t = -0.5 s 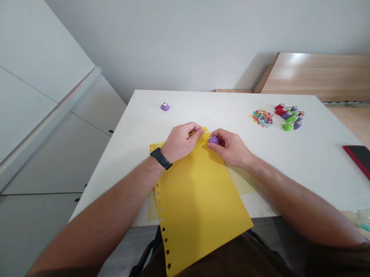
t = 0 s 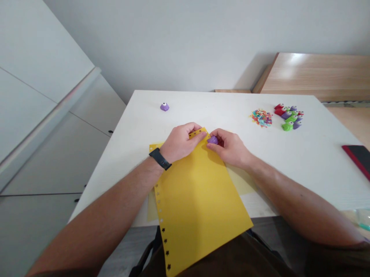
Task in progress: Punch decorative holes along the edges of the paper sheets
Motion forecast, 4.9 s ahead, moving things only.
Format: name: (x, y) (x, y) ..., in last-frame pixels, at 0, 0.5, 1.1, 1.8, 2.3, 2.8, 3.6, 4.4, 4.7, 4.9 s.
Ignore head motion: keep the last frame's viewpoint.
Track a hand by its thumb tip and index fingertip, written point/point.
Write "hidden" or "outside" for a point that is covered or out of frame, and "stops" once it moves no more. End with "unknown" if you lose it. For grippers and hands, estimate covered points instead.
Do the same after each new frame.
yellow paper sheet: (198, 196) (198, 196) (198, 196) (198, 197) (198, 196) (197, 196) (199, 191) (204, 189) (208, 187) (211, 185)
left hand: (208, 134)/(205, 134) (213, 149)/(209, 131) (214, 149)/(211, 136) (213, 151)/(212, 136) (213, 149)/(213, 136) (213, 151)/(210, 137) (202, 131)/(196, 139) (201, 130)/(194, 139) (199, 128)/(194, 137) (197, 128)/(195, 136)

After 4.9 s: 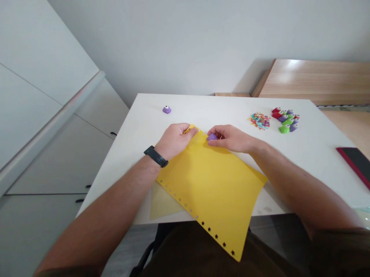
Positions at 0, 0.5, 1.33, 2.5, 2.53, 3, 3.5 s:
yellow paper sheet: (212, 185) (212, 179) (210, 179) stops
purple craft punch: (212, 138) (208, 136) (244, 123) (254, 119) (254, 119) (248, 119) hidden
right hand: (209, 144)/(208, 141) (206, 143)/(205, 140) (246, 122)/(242, 126) (258, 112)/(255, 117) (260, 111)/(257, 117) (250, 109)/(249, 116) unknown

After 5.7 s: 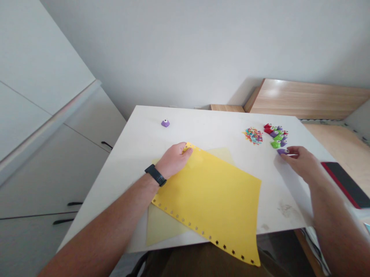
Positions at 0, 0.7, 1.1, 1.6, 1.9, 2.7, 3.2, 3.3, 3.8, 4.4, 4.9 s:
purple craft punch: (283, 152) (281, 145) (281, 140) hidden hidden (277, 138) stops
pile of colorful paper confetti: (254, 135) (254, 135) (254, 135) (254, 135) (254, 135) (248, 138) (251, 141) stops
bunch of red, green and purple craft punches: (277, 135) (277, 135) (277, 133) (273, 128) stops
right hand: (282, 155)/(287, 150) (276, 146)/(284, 143) (270, 137)/(286, 130) (267, 129)/(279, 123) (271, 122)/(277, 116) (251, 142)/(246, 132) (246, 139)/(244, 128) (243, 140)/(240, 130) (256, 145)/(253, 134) (248, 148)/(242, 141) (240, 144)/(236, 137)

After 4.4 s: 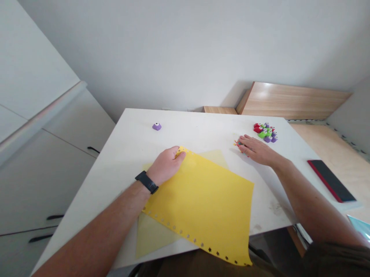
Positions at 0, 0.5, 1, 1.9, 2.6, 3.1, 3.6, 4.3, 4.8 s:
right hand: (241, 149)/(236, 142) (233, 145)/(230, 139) (235, 155)/(231, 143) (257, 148)/(251, 140) (288, 137)/(266, 138) (276, 135)/(259, 141) (278, 136)/(258, 145) (282, 134)/(267, 141) (276, 132)/(264, 139)

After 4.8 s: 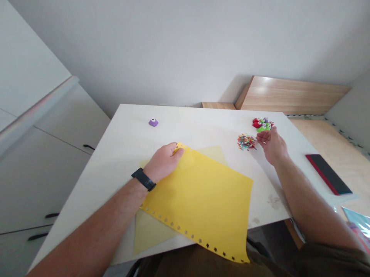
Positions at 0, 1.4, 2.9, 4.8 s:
right hand: (275, 127)/(263, 134) (265, 121)/(251, 129) (251, 135)/(239, 141) unknown

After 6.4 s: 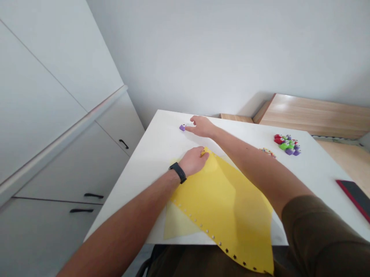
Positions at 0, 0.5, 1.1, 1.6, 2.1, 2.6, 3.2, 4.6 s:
yellow paper sheet: (223, 203) (223, 206) (223, 203) (228, 200) (230, 207) (230, 199) (230, 201) (228, 205)
purple craft punch: (183, 128) (190, 125) (234, 148) (236, 152) (235, 154) (229, 153) (224, 157) (223, 161)
left hand: (209, 154)/(208, 158) (209, 153)/(207, 157) (209, 153)/(206, 158) (214, 154)/(210, 157) (221, 160)/(218, 161) (218, 160)/(214, 160) (217, 162)/(213, 163) (218, 162)/(213, 164)
right hand: (183, 128)/(190, 122) (189, 127)/(190, 124) (238, 149)/(233, 145) (238, 156)/(232, 148) (235, 159)/(231, 150) (229, 158)/(225, 150) (224, 162)/(220, 154) (222, 166)/(219, 161)

